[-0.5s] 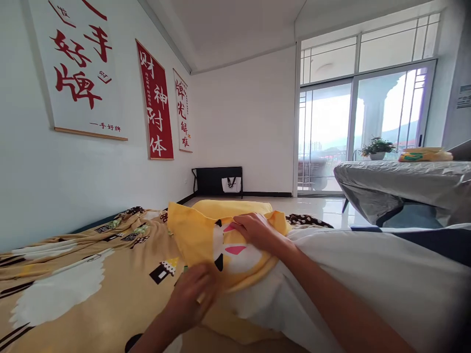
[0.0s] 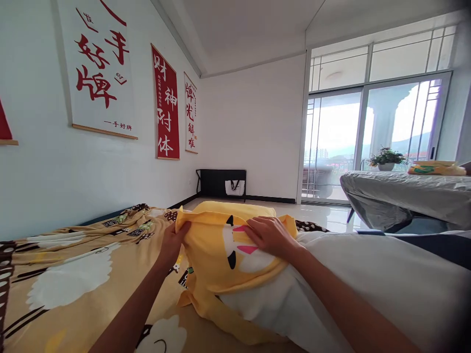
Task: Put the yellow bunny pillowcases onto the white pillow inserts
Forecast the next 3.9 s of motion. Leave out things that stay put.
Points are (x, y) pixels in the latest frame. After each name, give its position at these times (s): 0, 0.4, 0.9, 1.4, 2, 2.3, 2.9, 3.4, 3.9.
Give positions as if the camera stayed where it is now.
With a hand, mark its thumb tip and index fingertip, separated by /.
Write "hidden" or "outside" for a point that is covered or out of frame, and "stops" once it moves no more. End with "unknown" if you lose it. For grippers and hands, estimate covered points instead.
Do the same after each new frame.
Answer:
yellow bunny pillowcase: (224, 255) (224, 254) (224, 262) (224, 262) (222, 269) (217, 272) (220, 274) (220, 272) (219, 265)
left hand: (193, 223)/(192, 228) (190, 214)/(188, 219) (184, 232)/(187, 225) (195, 221)/(195, 220) (191, 215)/(184, 220) (181, 216)/(180, 218) (165, 232)/(175, 229) (183, 237)/(181, 241) (173, 227)/(169, 226)
right hand: (247, 226)/(256, 237) (227, 218)/(222, 209) (201, 220)/(198, 225) (197, 218)/(207, 224) (198, 222)/(217, 225) (233, 221)/(248, 230) (242, 223)/(263, 231) (243, 224)/(262, 232) (246, 219)/(255, 230)

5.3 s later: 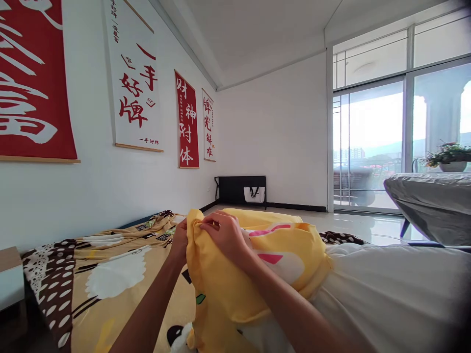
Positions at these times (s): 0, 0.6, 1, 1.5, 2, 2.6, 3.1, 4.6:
yellow bunny pillowcase: (239, 279) (239, 286) (243, 281) (241, 276) (243, 278) (216, 268) (208, 252) (189, 238)
white pillow insert with navy patch: (375, 299) (375, 299) (375, 299) (375, 299) (375, 299) (387, 343) (354, 310) (308, 296)
left hand: (205, 227)/(198, 231) (199, 231)/(200, 221) (194, 228)/(196, 224) (191, 228)/(191, 233) (199, 227)/(194, 229) (179, 218)/(174, 220) (165, 214)/(159, 215) unknown
right hand: (202, 224)/(201, 227) (201, 224)/(201, 227) (237, 232)/(231, 233) (252, 217)/(253, 227) (260, 243)/(270, 250) (283, 229)/(295, 236) (293, 235)/(296, 244) (302, 225)/(305, 225)

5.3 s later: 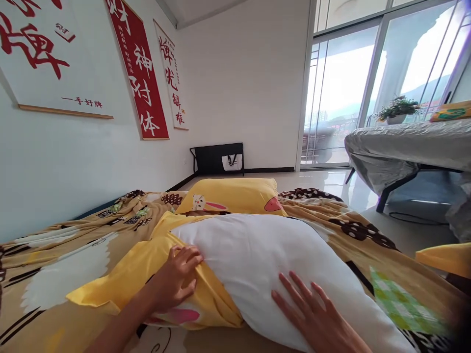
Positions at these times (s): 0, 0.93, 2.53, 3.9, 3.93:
yellow bunny pillowcase: (155, 279) (175, 280) (154, 246) (144, 296) (143, 296)
white pillow insert with navy patch: (276, 270) (248, 223) (256, 262) (264, 289) (263, 289)
left hand: (197, 280)/(205, 266) (225, 239)/(215, 246) (209, 214)/(209, 212) (161, 242)/(167, 239) (156, 244)/(162, 242)
right hand: (293, 321)/(270, 288) (239, 235)/(236, 238) (254, 298)/(241, 287) (224, 245)/(218, 225) (224, 245)/(217, 225)

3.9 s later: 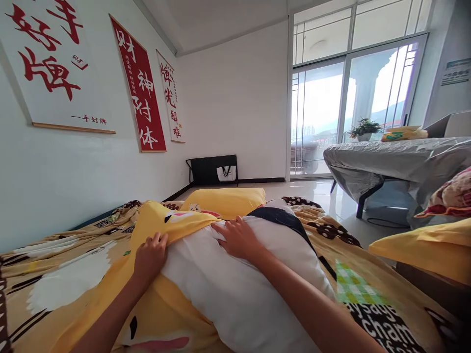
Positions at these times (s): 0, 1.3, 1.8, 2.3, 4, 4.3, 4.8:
yellow bunny pillowcase: (151, 284) hidden (256, 227) (259, 227) hidden hidden (274, 299)
white pillow insert with navy patch: (250, 279) hidden (302, 303) (303, 315) outside stops
left hand: (162, 242)/(166, 241) (199, 237)/(203, 241) outside/(336, 334) outside unknown

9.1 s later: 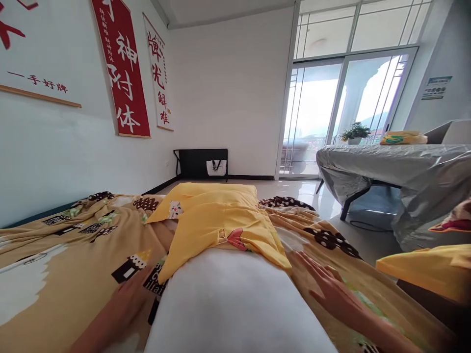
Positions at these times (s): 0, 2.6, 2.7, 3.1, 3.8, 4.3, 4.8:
yellow bunny pillowcase: (224, 227) (224, 227) (224, 227) (224, 227) (224, 227) (224, 227) (221, 271)
white pillow insert with navy patch: (232, 304) (226, 338) outside outside outside outside outside
left hand: (146, 296)/(156, 271) (133, 292)/(159, 246) unknown
right hand: (307, 287)/(295, 258) (278, 266)/(261, 271) (269, 286)/(256, 294) outside outside outside (285, 342)/(269, 326)

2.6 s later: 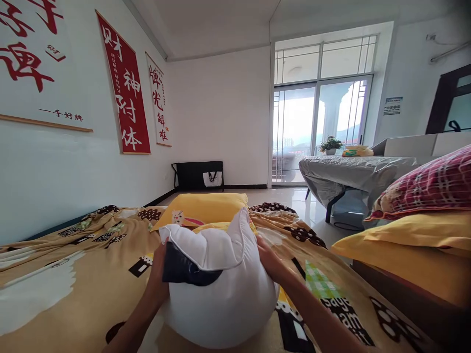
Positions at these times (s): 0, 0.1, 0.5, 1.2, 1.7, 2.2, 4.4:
yellow bunny pillowcase: (217, 227) (217, 227) (217, 227) (217, 227) (217, 227) (214, 245) (211, 247)
white pillow insert with navy patch: (217, 279) (219, 294) (215, 322) (229, 320) (217, 323) (226, 323) (232, 320)
right hand: (243, 235)/(237, 243) (240, 248)/(235, 258) (241, 305)/(247, 314) (262, 311)/(264, 315) (218, 296)/(231, 304) (244, 267)/(239, 268) unknown

